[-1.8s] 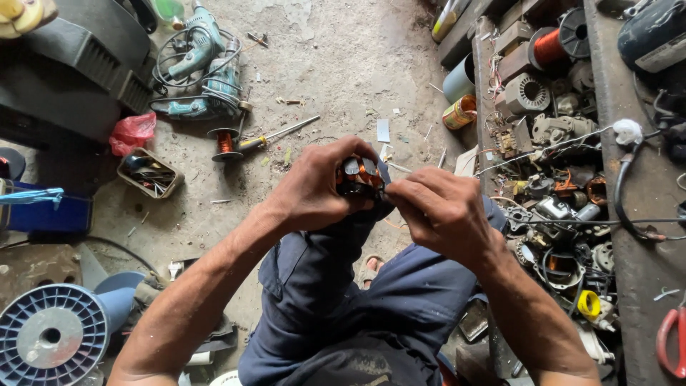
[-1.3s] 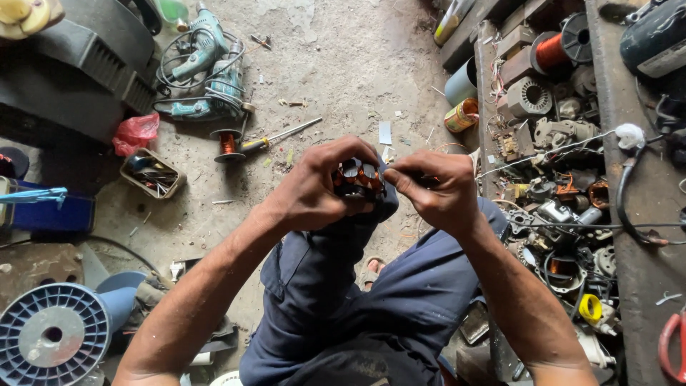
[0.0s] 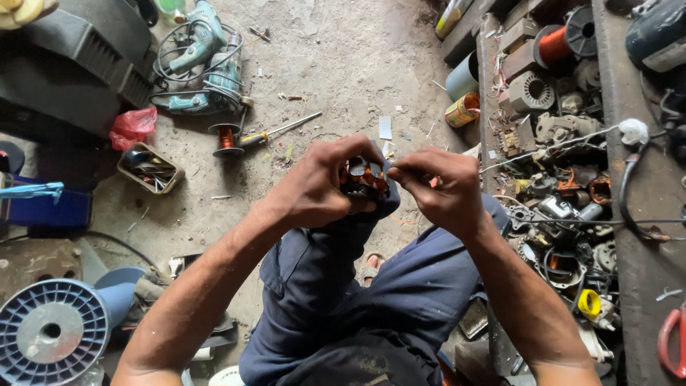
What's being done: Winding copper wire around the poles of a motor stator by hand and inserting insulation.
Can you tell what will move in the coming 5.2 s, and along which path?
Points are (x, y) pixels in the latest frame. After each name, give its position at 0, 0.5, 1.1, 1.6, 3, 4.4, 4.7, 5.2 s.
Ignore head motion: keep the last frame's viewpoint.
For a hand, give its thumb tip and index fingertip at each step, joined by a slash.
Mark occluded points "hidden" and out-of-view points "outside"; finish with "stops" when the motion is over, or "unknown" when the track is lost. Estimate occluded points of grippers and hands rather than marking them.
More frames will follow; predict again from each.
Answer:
thin copper wire strand: (388, 172) (385, 177) (391, 193) (384, 174) (385, 173) (392, 193) (388, 176) (385, 184)
right hand: (391, 168)/(395, 170) (385, 179)/(386, 182) (400, 192)/(393, 195) (384, 172)/(389, 179) (384, 172)/(390, 176) (401, 190)/(395, 192) (392, 172)/(394, 177) (389, 187)/(383, 188)

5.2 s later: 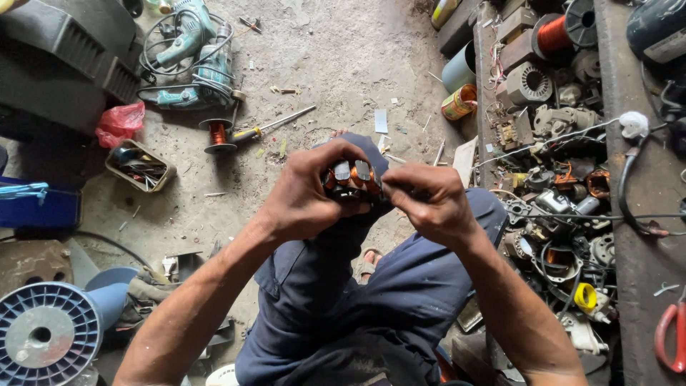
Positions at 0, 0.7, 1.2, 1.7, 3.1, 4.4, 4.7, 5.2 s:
thin copper wire strand: (381, 182) (384, 175) (380, 173) (386, 188) (387, 200) (387, 200) (386, 177) (379, 176)
right hand: (385, 186)/(379, 187) (386, 171)/(389, 177) (381, 171)/(386, 177) (388, 190)/(379, 187) (393, 209)/(387, 210) (394, 204)/(389, 205) (389, 173)/(388, 172) (382, 176)/(377, 177)

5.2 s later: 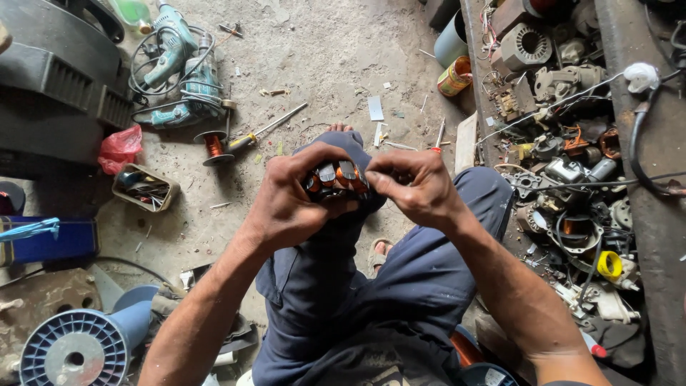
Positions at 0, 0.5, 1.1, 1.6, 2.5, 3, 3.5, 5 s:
thin copper wire strand: (366, 176) (375, 197) (367, 172) (371, 204) (369, 186) (371, 187) (363, 171) (367, 172)
right hand: (369, 175)/(364, 177) (381, 200)/(372, 201) (371, 173)/(368, 173) (379, 212)/(373, 214) (375, 195)/(363, 190) (377, 186)/(372, 185) (364, 171)/(366, 173) (368, 172)/(367, 176)

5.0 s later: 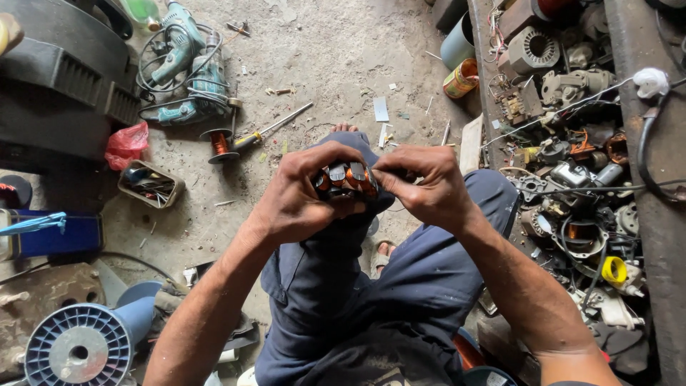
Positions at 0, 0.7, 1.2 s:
thin copper wire strand: (372, 172) (378, 197) (373, 176)
right hand: (373, 172)/(372, 176) (386, 200)/(377, 202) (378, 169)/(380, 173)

